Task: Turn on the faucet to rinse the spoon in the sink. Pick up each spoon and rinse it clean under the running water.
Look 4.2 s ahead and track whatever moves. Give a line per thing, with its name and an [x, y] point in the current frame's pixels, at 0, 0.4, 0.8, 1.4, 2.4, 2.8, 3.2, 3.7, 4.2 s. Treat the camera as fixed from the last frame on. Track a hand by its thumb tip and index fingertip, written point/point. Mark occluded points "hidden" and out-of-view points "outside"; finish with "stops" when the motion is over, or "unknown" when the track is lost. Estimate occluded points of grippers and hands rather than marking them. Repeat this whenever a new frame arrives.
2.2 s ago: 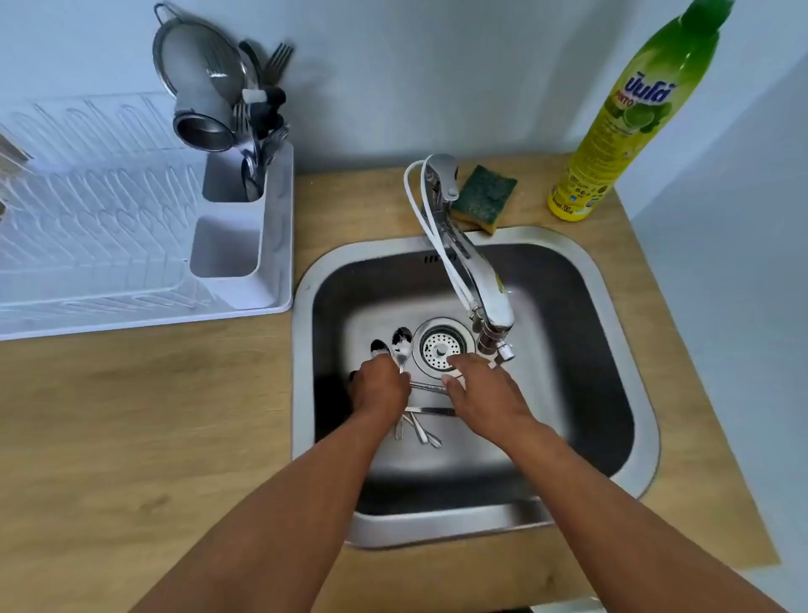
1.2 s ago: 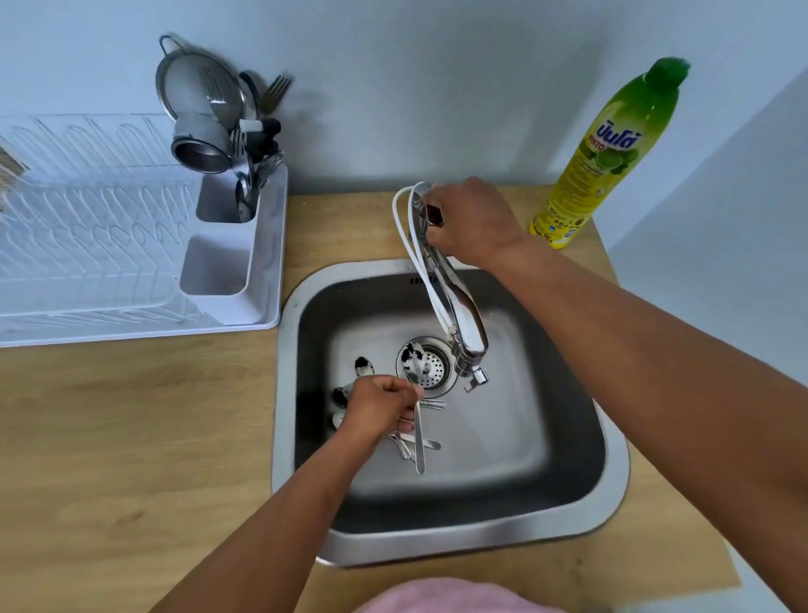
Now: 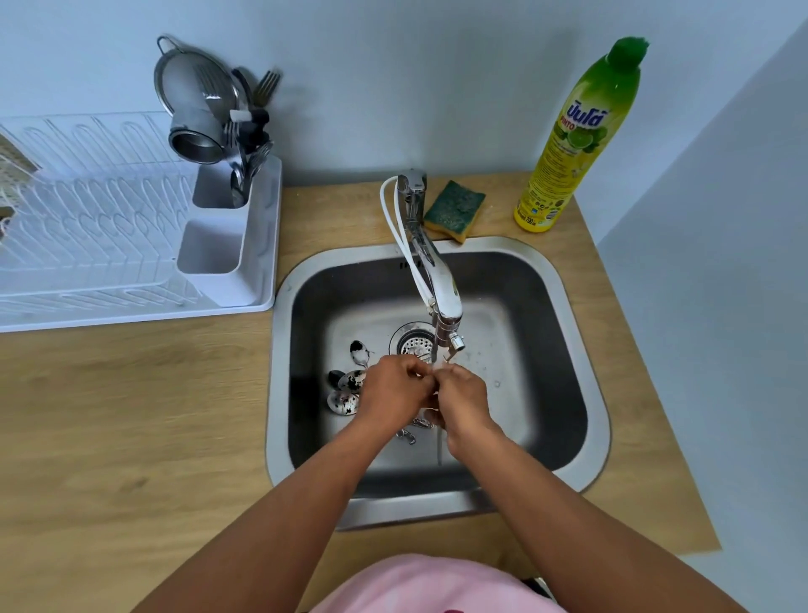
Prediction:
metal spoon: [437, 402] [448, 392] [447, 414] [453, 420] [458, 406] [464, 403] [495, 398] [496, 367] [496, 367]
metal spoon: [362, 360] [362, 360] [362, 360] [362, 360] [362, 360] [362, 360] [392, 369] [447, 377] [442, 398]
left hand: [432, 378]/[432, 378] [437, 364]/[438, 361] [429, 353]/[432, 370] [449, 361]/[460, 351] [388, 364]/[396, 374] [382, 361]/[376, 379] [381, 349]/[388, 366] [430, 360]/[429, 362] [436, 372]/[433, 377]
right hand: [438, 376]/[426, 371] [451, 369]/[434, 385] [435, 372]/[427, 387] [443, 361]/[434, 376] [443, 381]/[434, 375] [445, 378]/[441, 375] [485, 384]/[481, 375] [469, 376]/[476, 358] [439, 395]/[423, 393]

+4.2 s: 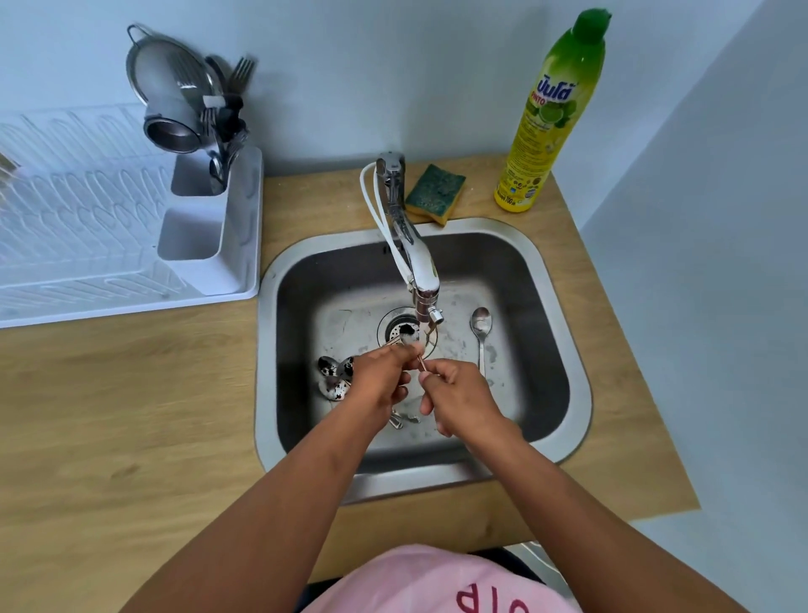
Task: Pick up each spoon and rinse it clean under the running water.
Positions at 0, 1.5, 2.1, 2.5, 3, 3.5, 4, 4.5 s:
metal spoon: [424, 370] [439, 378] [433, 377] [440, 372] [482, 352] [484, 351] [478, 341] [478, 341]
metal spoon: [382, 345] [382, 345] [382, 345] [382, 345] [381, 341] [371, 333] [378, 336] [417, 350]
left hand: [421, 351]/[420, 356] [415, 328]/[422, 324] [399, 345]/[409, 346] [385, 348]/[393, 354] [382, 343]/[377, 351] [370, 325]/[360, 340] [368, 324]/[376, 335] [412, 348]/[417, 347]
right hand: [425, 371]/[408, 370] [424, 339]/[419, 341] [417, 347]/[418, 344] [429, 346]/[423, 347] [482, 350]/[474, 347] [489, 345]/[495, 341] [418, 351]/[418, 346] [420, 357]/[408, 357]

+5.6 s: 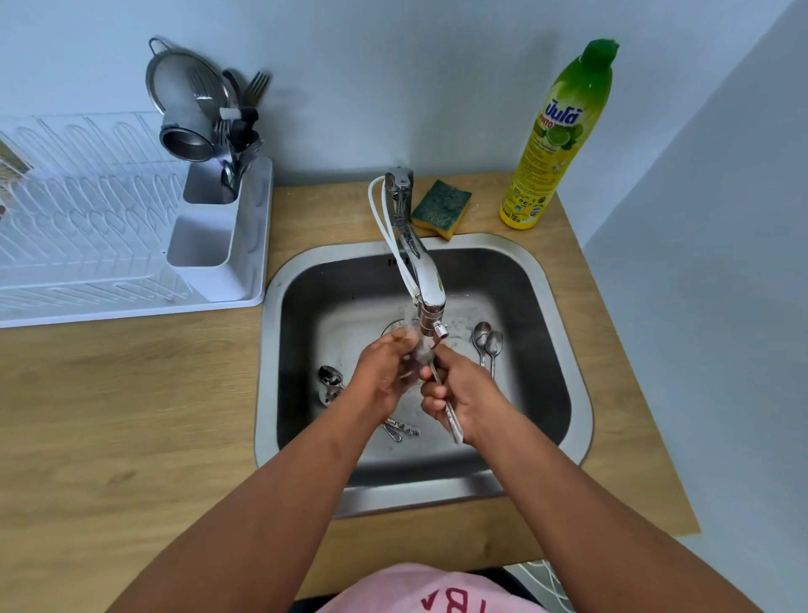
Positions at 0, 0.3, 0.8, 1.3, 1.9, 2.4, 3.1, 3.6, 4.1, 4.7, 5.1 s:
metal spoon: [438, 383] [437, 394] [441, 401] [434, 395] [460, 383] [491, 367] [489, 358] stops
metal spoon: [385, 420] [385, 420] [385, 420] [385, 420] [385, 420] [366, 412] [414, 375] [432, 374] [446, 393] [441, 394] [438, 391]
left hand: [414, 343]/[425, 336] [407, 345]/[424, 344] [422, 345]/[426, 348] [416, 348]/[421, 345] [380, 387]/[376, 394] [367, 407]/[364, 412] [416, 361]/[411, 367] [421, 362]/[423, 365] [405, 330]/[425, 334] [410, 339]/[418, 353] [360, 387]/[342, 406]
right hand: [428, 343]/[421, 358] [417, 358]/[421, 359] [436, 360]/[412, 378] [423, 364]/[424, 368] [448, 365]/[443, 367] [507, 360]/[503, 347] [426, 372]/[425, 368] [431, 376]/[420, 381] [433, 352]/[423, 361] [432, 353]/[414, 373] [423, 372]/[426, 369]

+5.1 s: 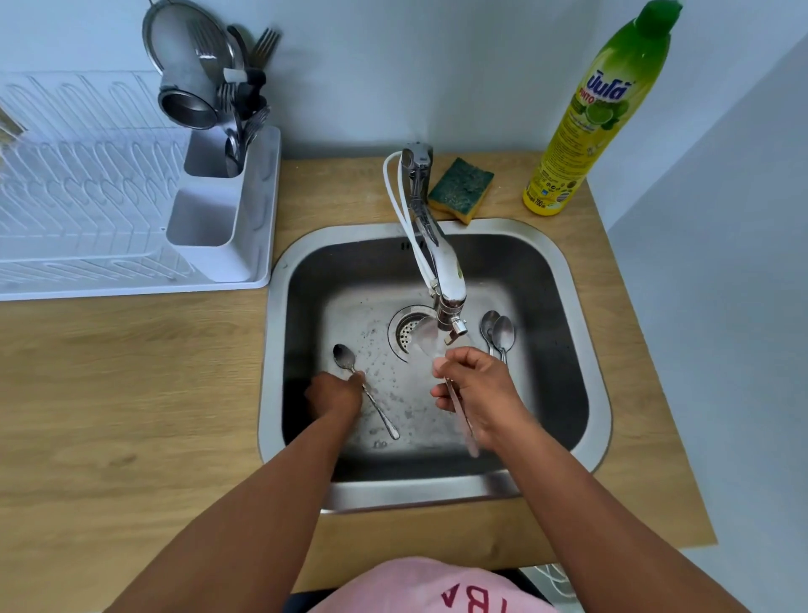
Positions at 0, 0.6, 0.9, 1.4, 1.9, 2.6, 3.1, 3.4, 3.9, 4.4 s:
metal spoon: [449, 386] [503, 364] [504, 353] stops
small metal spoon: [367, 392] [379, 359] [411, 340] [451, 384] [484, 447] [462, 455] [469, 440] [476, 435] [482, 420] [483, 405]
left hand: [367, 375]/[348, 393] [376, 374]/[375, 383] [408, 359]/[406, 362] [432, 352]/[436, 355] [430, 330]/[436, 341] [431, 335]/[445, 329] [440, 341]/[452, 332] [433, 325]/[441, 330] [439, 344]/[446, 335] [431, 341]/[436, 343]
right hand: [435, 366]/[438, 362] [507, 361]/[504, 349] [488, 366]/[500, 350] [440, 363]/[425, 367] [446, 369]/[430, 366] [441, 337]/[420, 350] [438, 351]/[429, 348] [444, 341]/[424, 357] [436, 363]/[436, 365] [441, 364]/[436, 365]

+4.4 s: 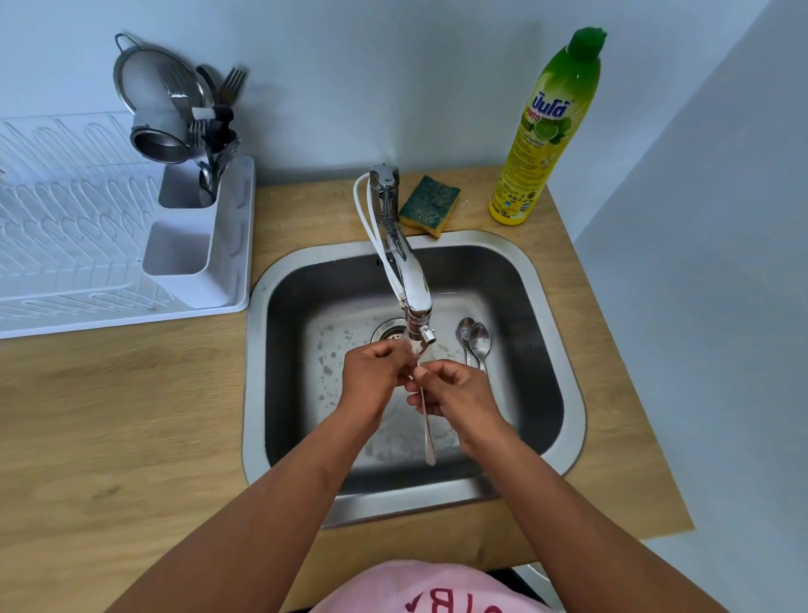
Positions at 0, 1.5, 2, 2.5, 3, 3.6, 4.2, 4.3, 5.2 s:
left hand: [408, 352]/[414, 353] [403, 364]/[409, 365] [411, 353]/[426, 351] [416, 352]/[421, 353] [428, 361]/[433, 350] [426, 350]/[426, 347] [425, 363]/[431, 377] [427, 368]/[427, 383] [422, 357]/[425, 382]
right hand: [419, 373]/[414, 375] [414, 366]/[406, 369] [422, 374]/[414, 351] [416, 380]/[421, 335] [415, 395]/[408, 403] [413, 401]/[403, 403] [411, 396]/[398, 397] [411, 398]/[397, 402] [403, 399]/[394, 400]

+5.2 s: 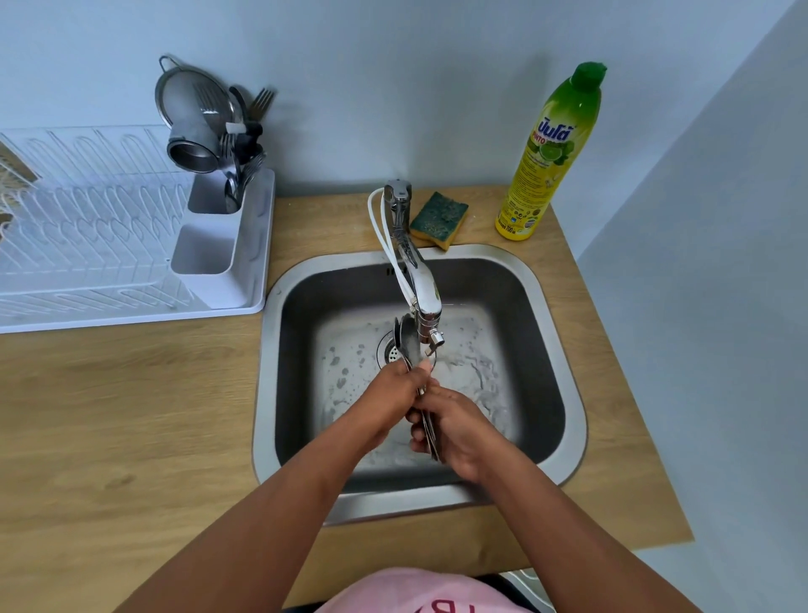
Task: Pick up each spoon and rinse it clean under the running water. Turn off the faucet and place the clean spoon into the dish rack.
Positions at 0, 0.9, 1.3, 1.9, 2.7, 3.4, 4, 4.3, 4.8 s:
bunch of metal spoons: [420, 387] [420, 372] [421, 370] [426, 393] [367, 363] [337, 349] [301, 314] [206, 235] [185, 212]
left hand: [429, 362]/[431, 387] [429, 367]/[426, 377] [431, 367]/[431, 375] [431, 392]/[424, 400] [370, 360]/[375, 359] [341, 343]/[345, 350] [304, 315]/[311, 310] [210, 238]/[215, 227] [180, 233]/[179, 237]
right hand: [410, 401]/[402, 402] [423, 390]/[417, 396] [427, 390]/[418, 367] [419, 418]/[414, 425] [386, 213]/[391, 211] [344, 314]/[343, 291] [303, 340]/[302, 367] [209, 258]/[213, 277] [197, 233]/[201, 248]

